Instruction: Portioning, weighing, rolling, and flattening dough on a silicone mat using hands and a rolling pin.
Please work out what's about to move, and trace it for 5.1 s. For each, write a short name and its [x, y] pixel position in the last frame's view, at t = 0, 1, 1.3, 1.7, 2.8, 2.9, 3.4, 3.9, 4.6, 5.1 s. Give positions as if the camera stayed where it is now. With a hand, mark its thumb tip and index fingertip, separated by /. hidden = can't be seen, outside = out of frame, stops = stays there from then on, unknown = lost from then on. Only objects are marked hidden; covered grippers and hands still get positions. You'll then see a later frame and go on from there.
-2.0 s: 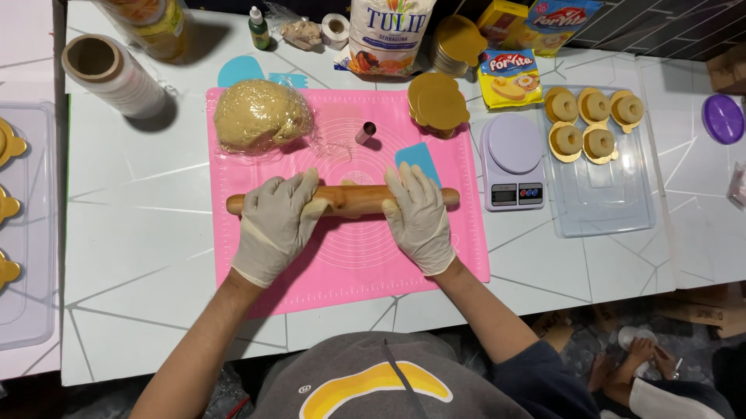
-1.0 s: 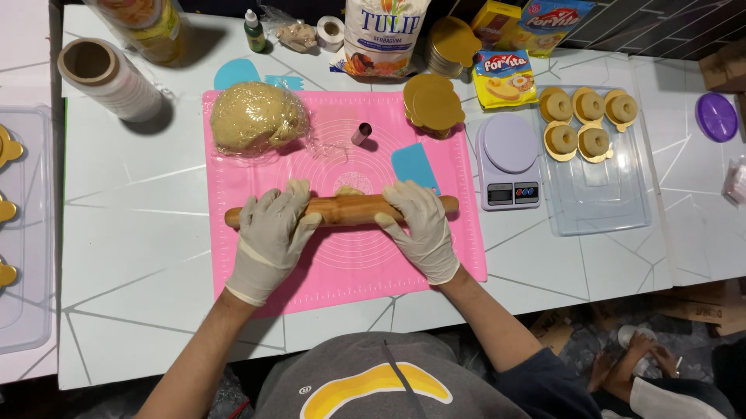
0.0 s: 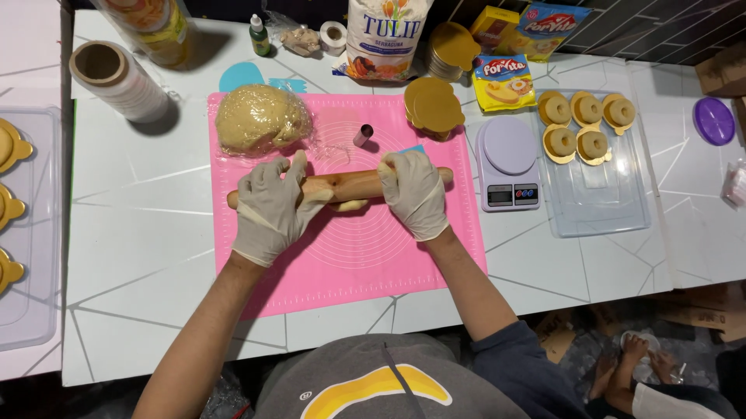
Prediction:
wooden rolling pin: [340, 187] [344, 163] [343, 188] [339, 197] [345, 228] [345, 231] [344, 208] [339, 169] [340, 171] [341, 183]
left hand: [326, 196]/[304, 155] [373, 229]/[359, 209] [332, 237]/[332, 218] [290, 173]/[283, 136] [319, 231]/[303, 185] [329, 262]/[308, 196] [330, 231]/[307, 177] [314, 139]/[290, 91] [322, 148]/[310, 104] [323, 178]/[306, 131]
right hand: [381, 171]/[385, 165] [418, 135]/[398, 153] [413, 150]/[400, 167] [382, 155]/[384, 161] [377, 236]/[388, 204] [374, 246]/[387, 211] [375, 217]/[383, 187] [372, 138]/[387, 144] [380, 147]/[389, 153] [387, 170]/[384, 153]

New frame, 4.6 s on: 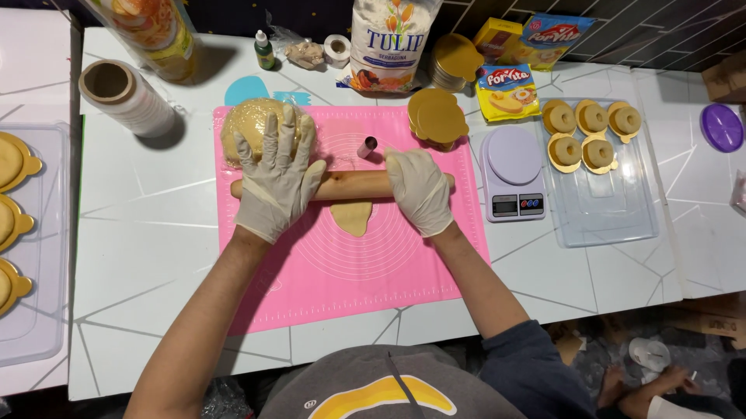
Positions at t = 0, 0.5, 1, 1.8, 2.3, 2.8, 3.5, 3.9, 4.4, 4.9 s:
wooden rolling pin: [344, 185] [344, 197] [348, 221] [344, 182] [344, 180] [347, 185] [342, 197] [344, 208] [352, 242] [361, 249]
left hand: [325, 163]/[313, 120] [327, 192]/[309, 146] [329, 239]/[315, 196] [338, 185]/[324, 162] [325, 199]/[323, 150] [331, 202]/[333, 160] [331, 212]/[322, 168] [323, 216]/[318, 177] [330, 266]/[330, 242] [365, 279]/[340, 207]
right hand: [383, 161]/[392, 166] [390, 183]/[388, 166] [388, 228]/[396, 200] [378, 174]/[389, 170] [375, 195]/[387, 157] [385, 200]/[399, 169] [378, 206]/[386, 168] [392, 196]/[399, 164] [391, 250]/[411, 229] [391, 256]/[410, 224]

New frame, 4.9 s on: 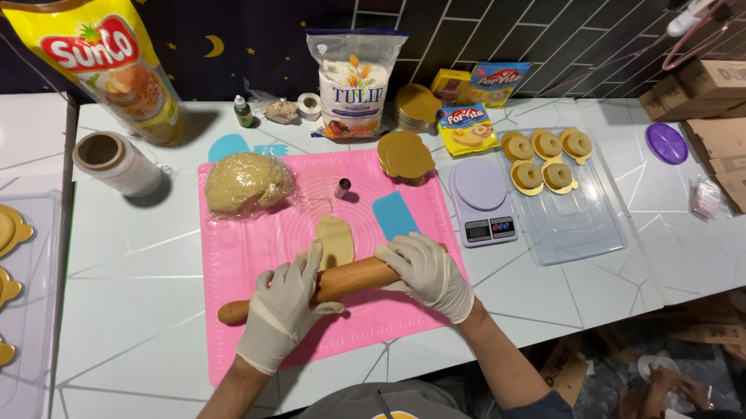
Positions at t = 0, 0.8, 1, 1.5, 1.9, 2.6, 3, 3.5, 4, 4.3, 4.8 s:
wooden rolling pin: [338, 282] [137, 222] [155, 230] [168, 244] [180, 243] stops
small piece of dough: [333, 243] [333, 243] [329, 249] [334, 255] [338, 251] [346, 224] [349, 218] [354, 224] [353, 231] stops
left hand: [346, 312]/[315, 244] [175, 246]/[136, 264] [187, 250]/[152, 268] [200, 247]/[152, 269] [318, 225]/[319, 207] [339, 210]/[340, 219] [336, 205]/[339, 212] [340, 216]/[337, 225] [336, 225]/[334, 231] [349, 242]/[348, 241] [351, 248]/[352, 234]
right hand: [365, 285]/[380, 253] [339, 231]/[350, 206] [331, 236]/[339, 219] [329, 233]/[345, 242] [318, 223]/[327, 206] [347, 193]/[342, 191] [367, 191]/[363, 202] [360, 194]/[363, 203] [354, 201]/[358, 209] [352, 201]/[354, 209] [347, 206]/[337, 209]

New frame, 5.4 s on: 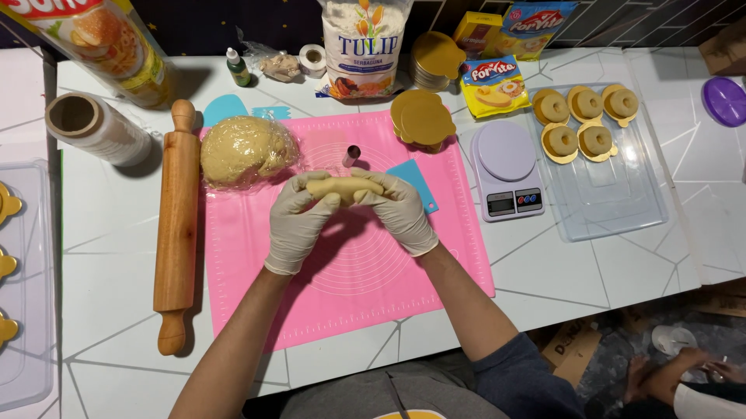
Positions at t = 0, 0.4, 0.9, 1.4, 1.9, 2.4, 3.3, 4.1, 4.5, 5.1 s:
left hand: [339, 201]/[329, 186] [357, 209]/[340, 176] [347, 215]/[339, 198] [347, 211]/[352, 190] [351, 202]/[334, 182] [329, 206]/[317, 188] [348, 206]/[330, 169] [352, 200]/[325, 173] [345, 201]/[330, 185] [354, 206]/[332, 173]
right hand: [358, 193]/[359, 169] [367, 201]/[369, 168] [355, 202]/[353, 168] [358, 196]/[362, 162] [346, 201]/[348, 180] [346, 208]/[337, 196] [340, 203]/[342, 199] [353, 202]/[356, 184] [341, 209]/[341, 188] [346, 206]/[336, 211]

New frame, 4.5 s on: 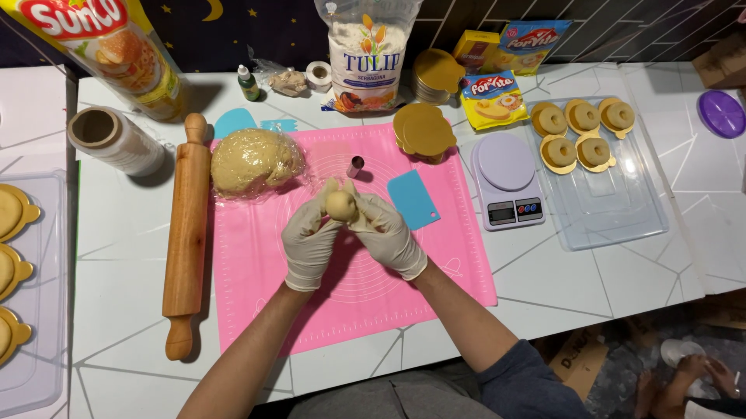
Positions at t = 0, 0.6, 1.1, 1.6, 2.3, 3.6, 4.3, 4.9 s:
small piece of dough: [340, 206] [350, 202] [334, 201] [358, 197] [344, 208] [353, 203] [360, 199] [349, 203]
left hand: [348, 209]/[334, 193] [357, 214]/[336, 182] [336, 203]/[323, 186] [341, 205]/[336, 179] [330, 186]/[354, 196] [354, 218]/[335, 185] [353, 213]/[344, 195] [358, 216]/[341, 188]
right hand: [344, 217]/[344, 196] [349, 213]/[340, 218] [334, 217]/[334, 192] [338, 218]/[353, 175] [335, 228]/[347, 184] [354, 204]/[353, 189] [356, 206]/[366, 176] [350, 205]/[356, 183]

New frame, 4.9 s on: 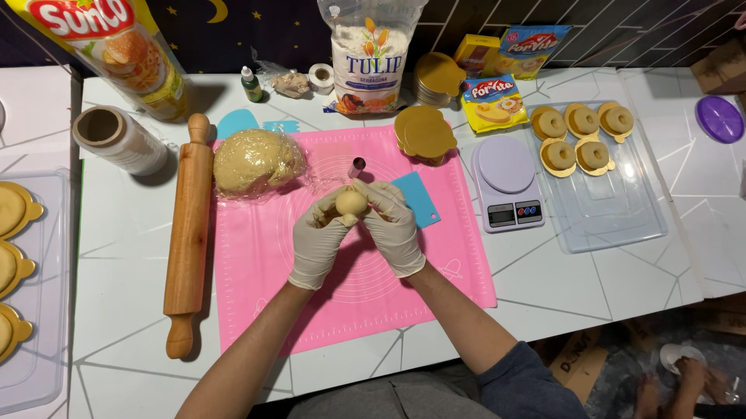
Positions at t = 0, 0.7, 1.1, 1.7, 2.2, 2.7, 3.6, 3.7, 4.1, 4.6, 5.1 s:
small piece of dough: [351, 204] [349, 207] [351, 207] [355, 206] [367, 197] [359, 214] [353, 209] [350, 210] [357, 210] [353, 211] [342, 204]
left hand: [359, 217]/[343, 189] [366, 220]/[341, 185] [362, 226]/[352, 205] [349, 216]/[341, 207] [362, 218]/[353, 210] [367, 230]/[356, 194] [352, 216]/[339, 200] [351, 216]/[341, 200] [347, 213]/[342, 194] [374, 226]/[354, 202] [345, 210]/[338, 196]
right hand: [352, 206]/[358, 184] [350, 211]/[356, 190] [347, 219]/[352, 187] [354, 207]/[345, 201] [362, 201]/[354, 199] [345, 229]/[341, 218] [351, 209]/[352, 205] [353, 209]/[353, 205] [344, 213]/[346, 206] [351, 223]/[361, 217] [339, 218]/[350, 190]

